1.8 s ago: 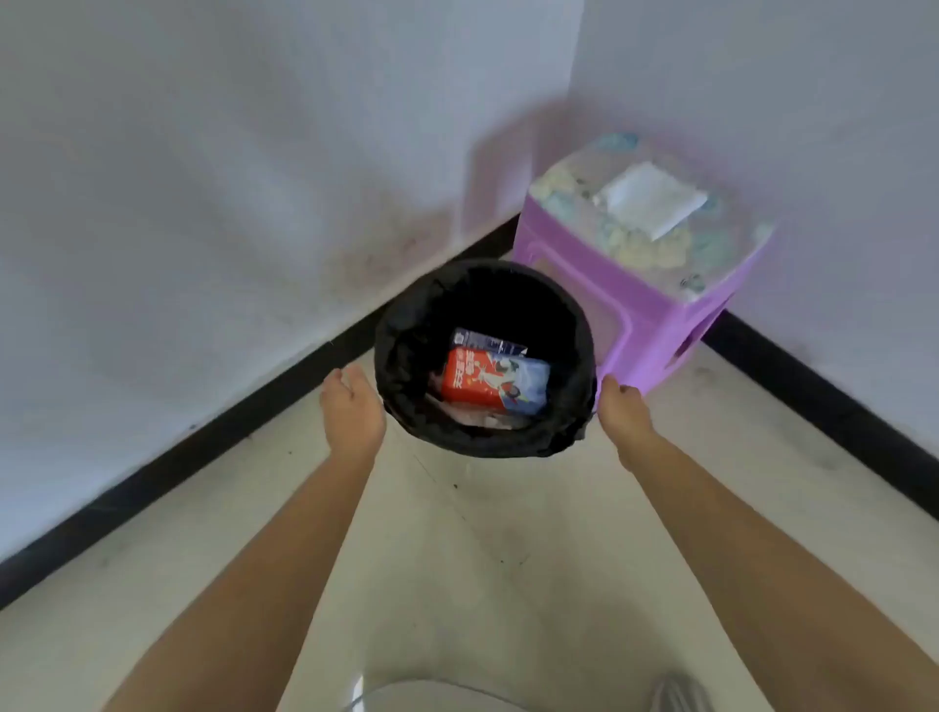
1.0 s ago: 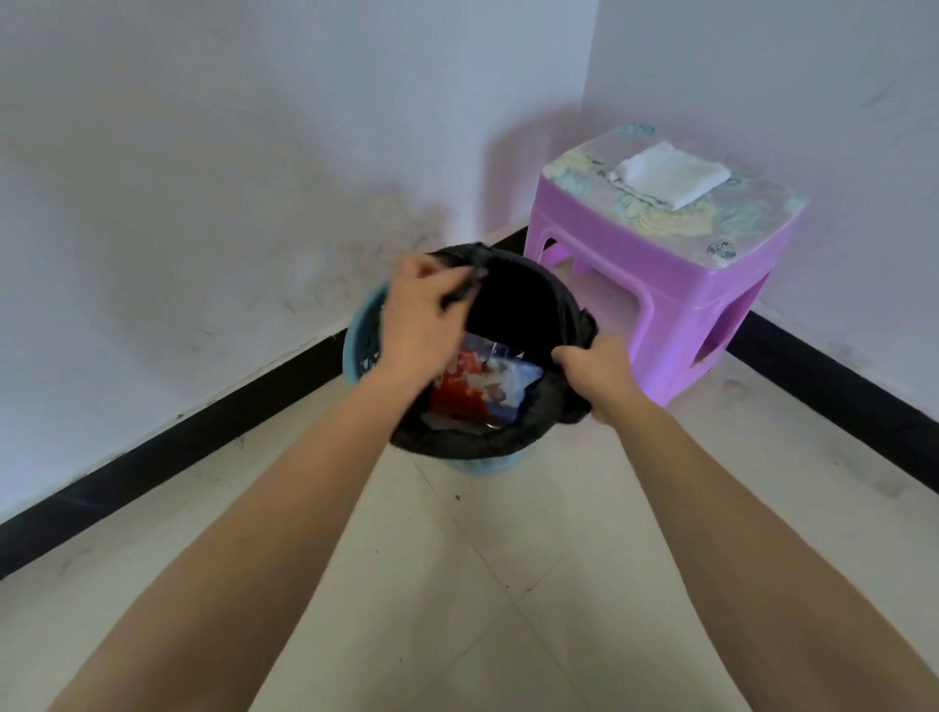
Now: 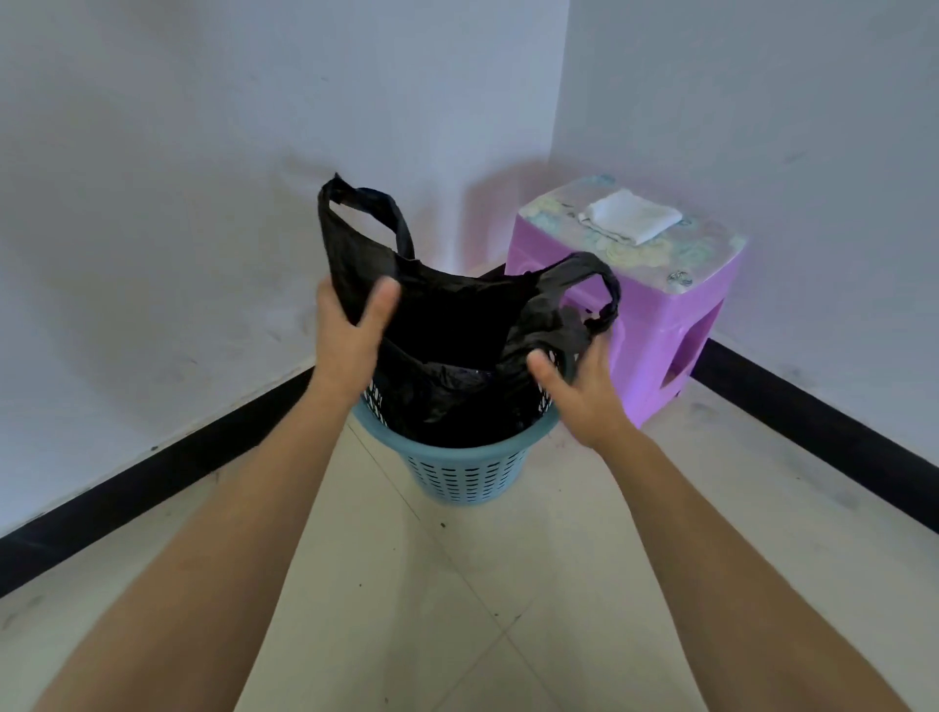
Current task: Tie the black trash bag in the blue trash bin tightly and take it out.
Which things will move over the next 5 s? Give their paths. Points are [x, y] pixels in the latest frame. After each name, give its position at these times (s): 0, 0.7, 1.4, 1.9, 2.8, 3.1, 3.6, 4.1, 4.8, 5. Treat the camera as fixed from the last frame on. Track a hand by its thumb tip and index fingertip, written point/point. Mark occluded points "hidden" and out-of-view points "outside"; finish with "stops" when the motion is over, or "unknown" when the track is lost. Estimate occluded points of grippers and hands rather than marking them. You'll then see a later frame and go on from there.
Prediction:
filled black trash bag: [467, 355] [455, 364] [449, 383] [461, 384] [460, 400] stops
left hand: [400, 283]/[363, 275] [395, 261]/[405, 291] [438, 299]/[435, 300] [387, 284]/[401, 284] [441, 293]/[463, 313] [454, 299]/[447, 333] [429, 297]/[441, 298] [414, 323]/[414, 311] [398, 304]/[402, 310] [408, 292]/[424, 307]
right hand: [526, 348]/[554, 313] [473, 302]/[481, 307] [463, 364]/[463, 364] [494, 316]/[490, 329] [467, 351]/[479, 358] [483, 312]/[477, 344] [481, 305]/[484, 309] [465, 363]/[452, 354] [472, 345]/[454, 354] [482, 299]/[464, 305]

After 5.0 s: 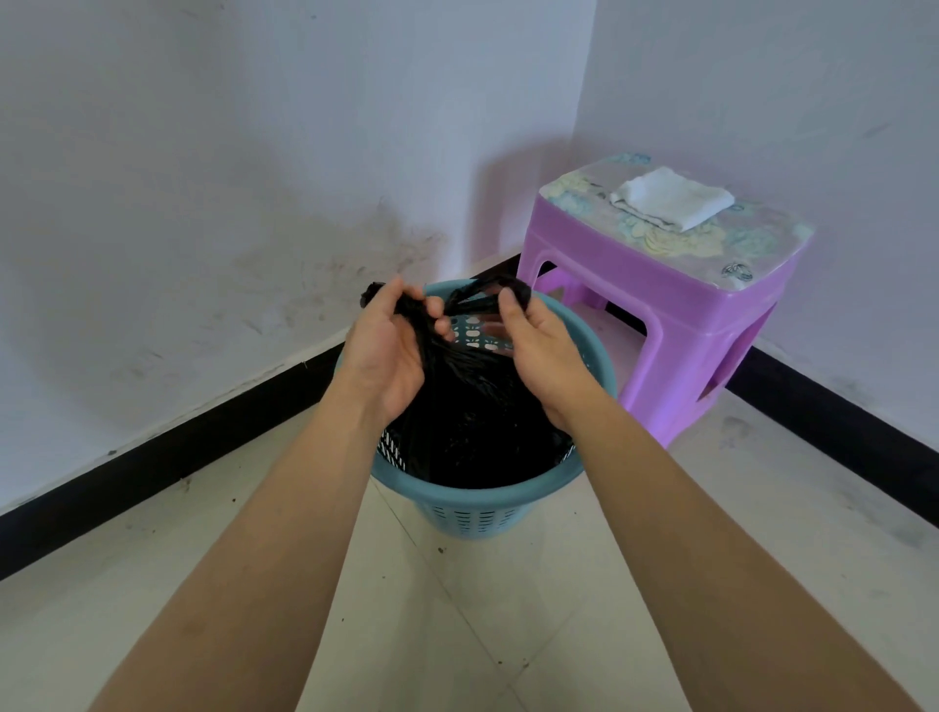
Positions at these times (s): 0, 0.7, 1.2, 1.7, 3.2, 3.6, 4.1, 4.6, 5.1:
filled black trash bag: [472, 415] [483, 401] [485, 426] [495, 436] [470, 431] [479, 435] [488, 456] [489, 444] [487, 444]
left hand: [405, 279]/[425, 297] [321, 329]/[320, 334] [434, 267]/[465, 295] [479, 422]/[480, 406] [423, 301]/[453, 326] [450, 325]/[473, 339] [451, 330]/[491, 355] [420, 312]/[454, 332] [458, 367]/[425, 347]
right hand: [496, 290]/[473, 297] [704, 354]/[705, 352] [554, 266]/[568, 327] [545, 356]/[566, 343] [468, 361]/[471, 359] [473, 350]/[470, 365] [547, 255]/[533, 252] [538, 297]/[554, 311] [501, 346]/[512, 358]

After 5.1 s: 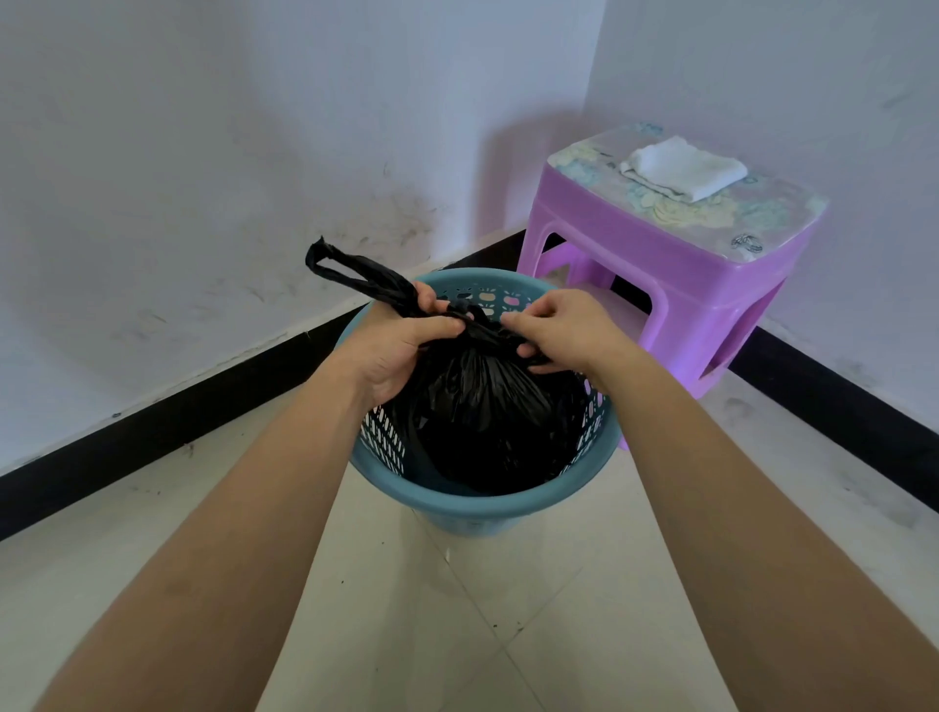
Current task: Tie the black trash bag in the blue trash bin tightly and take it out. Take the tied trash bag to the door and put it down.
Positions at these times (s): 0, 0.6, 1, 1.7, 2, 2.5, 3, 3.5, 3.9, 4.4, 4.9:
filled black trash bag: [487, 411] [490, 404] [488, 404] [484, 407] [484, 412] [478, 406] [475, 403] [482, 399] [480, 387] hidden hidden
left hand: [460, 333]/[427, 311] [458, 331]/[425, 314] [459, 313]/[440, 310] [454, 308]/[466, 293] [462, 316]/[451, 285] [446, 300]/[432, 293] [379, 294]/[375, 294] [462, 351]/[443, 330] [439, 352]/[438, 354] unknown
right hand: [504, 314]/[514, 326] [501, 334]/[493, 311] [480, 322]/[473, 315] [475, 338]/[483, 332] [469, 349]/[480, 337] [489, 302]/[486, 312] [521, 318]/[513, 331] [517, 290]/[514, 293] [519, 317]/[515, 319] unknown

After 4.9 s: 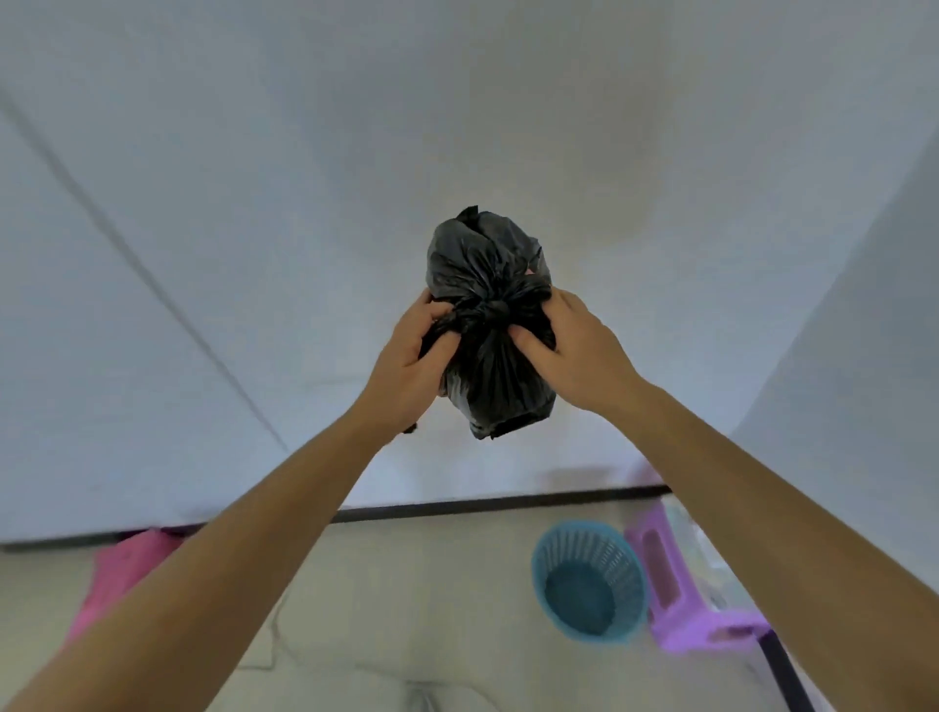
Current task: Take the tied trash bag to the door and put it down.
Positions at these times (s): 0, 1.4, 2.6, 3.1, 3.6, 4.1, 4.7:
filled black trash bag: [490, 323] outside outside outside outside outside outside
left hand: [451, 332]/[470, 314] outside outside outside outside outside outside
right hand: [517, 323]/[520, 282] outside outside outside outside outside outside

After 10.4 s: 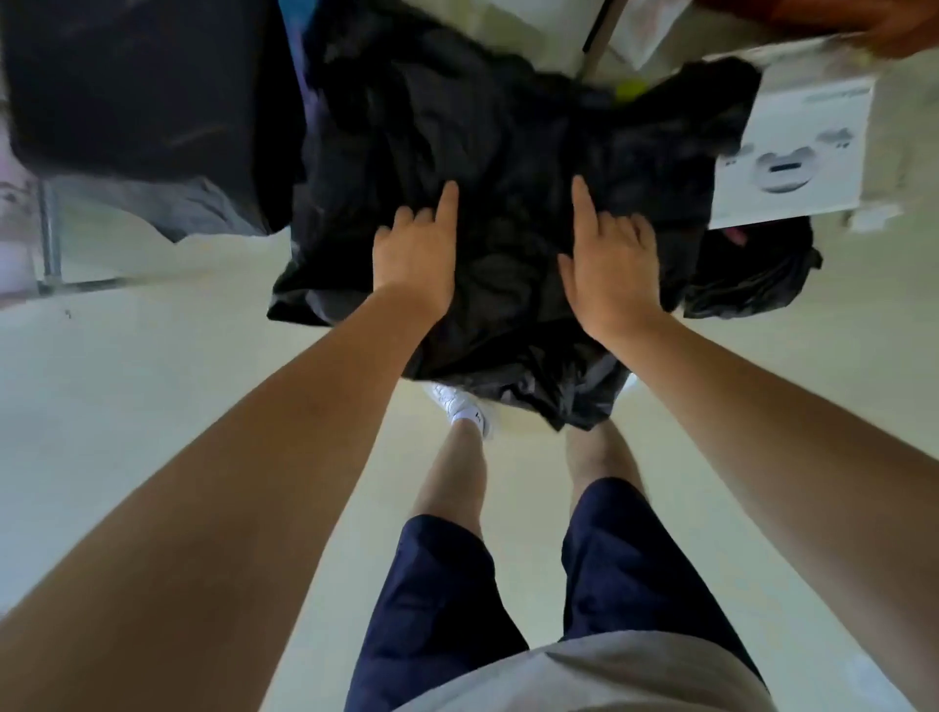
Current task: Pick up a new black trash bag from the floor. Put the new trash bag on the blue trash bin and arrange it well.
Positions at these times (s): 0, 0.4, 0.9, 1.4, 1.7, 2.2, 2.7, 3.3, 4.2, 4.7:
empty black trash bag: [499, 220] [467, 258] hidden hidden outside outside outside outside outside outside
left hand: [435, 262]/[442, 182] [303, 117]/[316, 93] unknown
right hand: [565, 256]/[584, 185] [550, 132]/[551, 110] unknown

